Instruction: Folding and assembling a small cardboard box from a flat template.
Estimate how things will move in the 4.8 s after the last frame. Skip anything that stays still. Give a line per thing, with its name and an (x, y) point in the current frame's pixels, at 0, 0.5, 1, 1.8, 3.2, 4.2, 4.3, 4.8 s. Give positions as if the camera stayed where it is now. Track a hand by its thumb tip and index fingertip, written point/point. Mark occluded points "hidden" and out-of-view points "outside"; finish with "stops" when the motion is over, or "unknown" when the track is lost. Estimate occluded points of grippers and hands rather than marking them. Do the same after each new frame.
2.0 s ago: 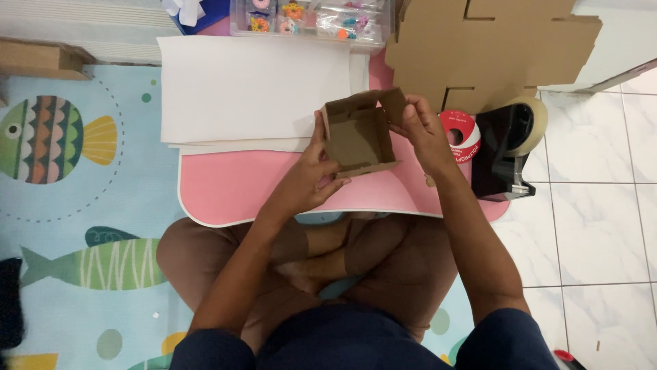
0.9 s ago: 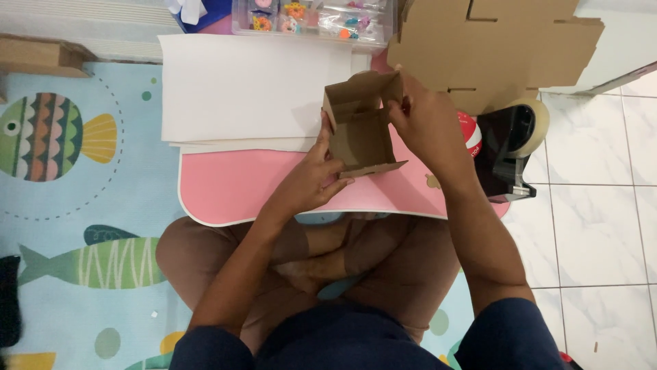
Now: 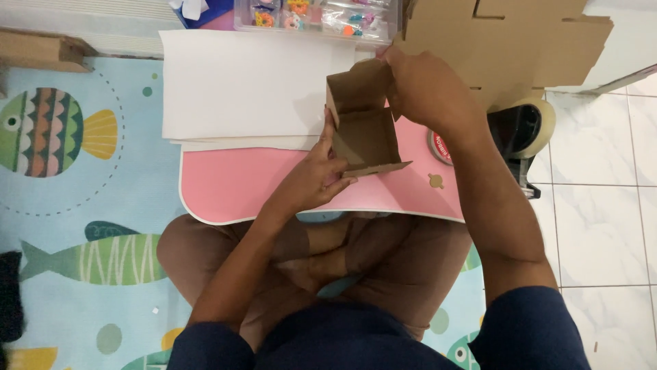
small brown cardboard box: (363, 121) (365, 121) (371, 128) (370, 137) (367, 153) (376, 171) (382, 173) (381, 165)
left hand: (353, 180)/(344, 177) (354, 180)/(342, 178) (353, 180)/(349, 174) (358, 176)/(339, 171) (364, 195)/(356, 138) (349, 203)/(357, 170) (355, 200)/(357, 173) (375, 214)/(372, 177)
right hand: (397, 92)/(385, 57) (393, 97)/(387, 68) (408, 111)/(407, 89) (404, 151)/(389, 128) (403, 149)/(401, 122) (419, 143)/(400, 136) (456, 146)/(418, 129) (415, 184)/(420, 164)

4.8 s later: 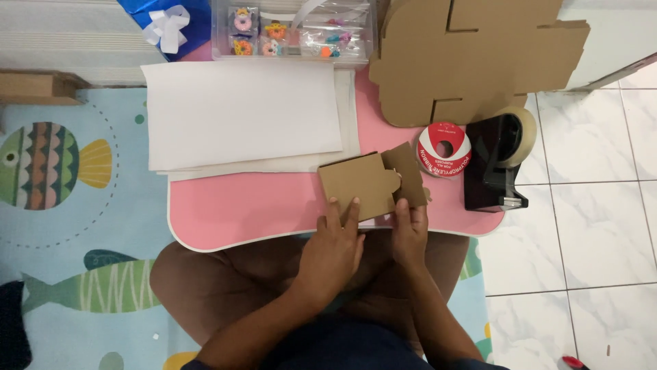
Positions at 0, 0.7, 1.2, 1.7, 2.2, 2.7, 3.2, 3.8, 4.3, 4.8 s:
small brown cardboard box: (365, 186) (374, 174) (338, 201) (340, 202) (341, 206) (340, 207) (340, 206) (343, 199) stops
left hand: (361, 236)/(355, 199) (395, 258)/(401, 234) (332, 198)/(291, 150) (333, 196)/(310, 158) (333, 194)/(321, 167) (341, 203)/(318, 190) (340, 202)/(303, 181) (344, 206)/(303, 155) (346, 204)/(321, 162) (346, 205)/(319, 161)
right hand: (401, 202)/(405, 181) (413, 154)/(413, 141) (353, 169)/(345, 160) (352, 184)/(360, 160) (354, 184)/(356, 170) (353, 220)/(358, 187) (349, 223)/(375, 161) (366, 150)/(371, 132) (351, 176)/(348, 163) (346, 189)/(347, 180)

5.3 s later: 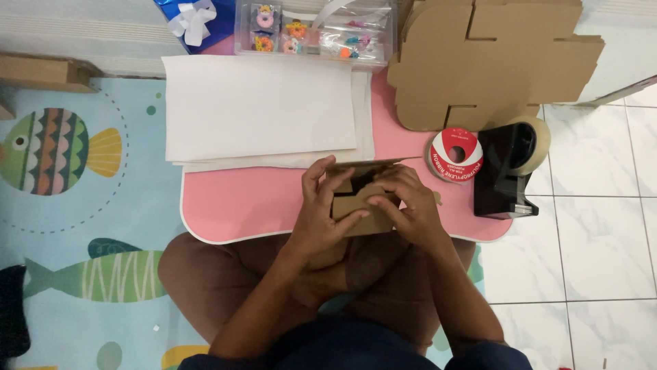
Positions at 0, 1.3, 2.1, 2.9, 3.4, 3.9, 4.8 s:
left hand: (368, 213)/(352, 169) (362, 216)/(348, 191) (365, 211)/(355, 178) (364, 210)/(353, 182) (368, 212)/(344, 193) (363, 208)/(343, 190) (360, 207)/(355, 191)
right hand: (369, 200)/(372, 185) (375, 213)/(375, 200) (376, 202)/(387, 188) (367, 190)/(406, 161) (397, 187)/(444, 143) (394, 208)/(393, 199) (393, 208)/(392, 198)

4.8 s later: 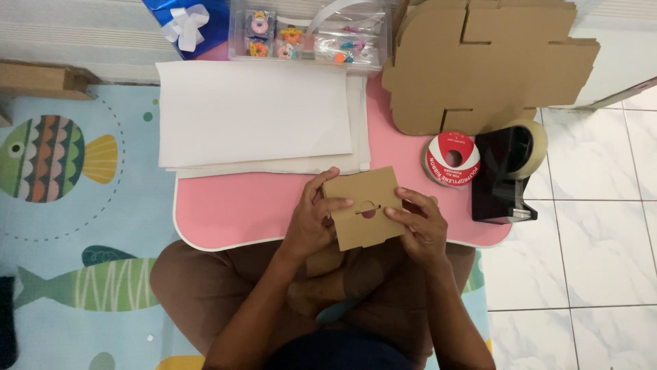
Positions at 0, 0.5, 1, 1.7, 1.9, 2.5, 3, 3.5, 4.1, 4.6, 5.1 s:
small brown cardboard box: (364, 207) (363, 207) (365, 206) (375, 191) (372, 191) (369, 203) (367, 201) (362, 203) stops
left hand: (356, 218)/(350, 202) (362, 224)/(327, 171) (366, 249)/(329, 174) (379, 212)/(332, 151) (386, 229)/(349, 170) (340, 246)/(343, 163) (343, 248)/(340, 165) (344, 248)/(340, 167) (343, 247)/(343, 168) (347, 243)/(345, 165) (351, 243)/(342, 172)
right hand: (389, 219)/(387, 209) (385, 213)/(391, 189) (375, 223)/(378, 208) (382, 206)/(397, 193) (386, 200)/(397, 186) (400, 261)/(414, 164) (409, 261)/(396, 165) (368, 221)/(387, 154) (381, 217)/(391, 155) (379, 221)/(389, 159) (377, 217)/(380, 166)

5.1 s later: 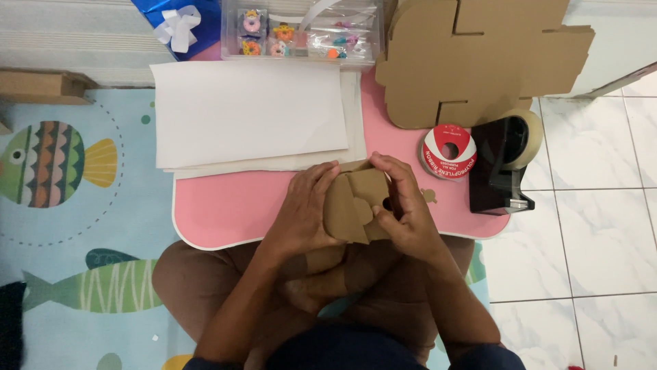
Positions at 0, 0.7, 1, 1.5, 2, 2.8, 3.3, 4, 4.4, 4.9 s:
small brown cardboard box: (357, 201) (353, 200) (351, 200) (353, 197) (349, 195) (352, 184) (357, 200) (353, 181) (357, 185) (351, 195)
left hand: (350, 238)/(338, 166) (351, 218)/(348, 196) (352, 216)/(348, 195) (355, 217)/(351, 187) (352, 213)/(333, 174) (368, 208)/(317, 168) (371, 240)/(336, 172) (364, 206)/(341, 179) (366, 210)/(333, 162) (358, 216)/(333, 174)
right hand: (374, 211)/(375, 159) (370, 225)/(380, 218) (363, 217)/(366, 203) (376, 220)/(365, 185) (370, 252)/(372, 191) (374, 243)/(389, 170) (368, 227)/(377, 182) (366, 207)/(393, 159) (422, 186)/(385, 140) (414, 166)/(367, 170)

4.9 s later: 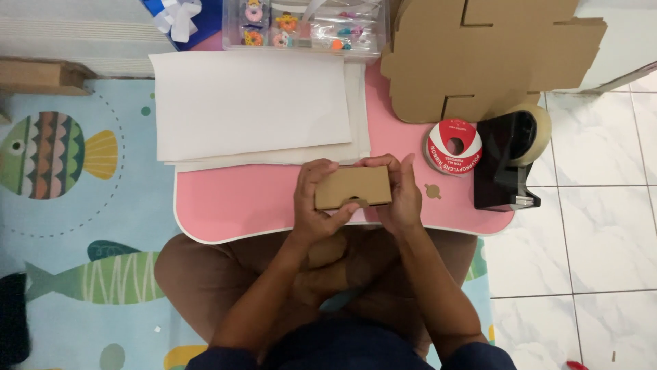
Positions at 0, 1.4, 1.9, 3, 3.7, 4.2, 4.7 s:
small brown cardboard box: (353, 188) (366, 202) (359, 198) (365, 182) (365, 181) (364, 179) (351, 186)
left hand: (360, 209)/(335, 166) (372, 233)/(347, 174) (328, 204)/(336, 176) (376, 205)/(355, 182) (378, 205)/(354, 178) (374, 202)/(354, 178) (348, 231)/(333, 187)
right hand: (417, 159)/(369, 163) (415, 158)/(392, 159) (419, 208)/(380, 162) (379, 202)/(386, 201) (377, 201)/(381, 185) (378, 200)/(378, 191) (372, 179)/(372, 160)

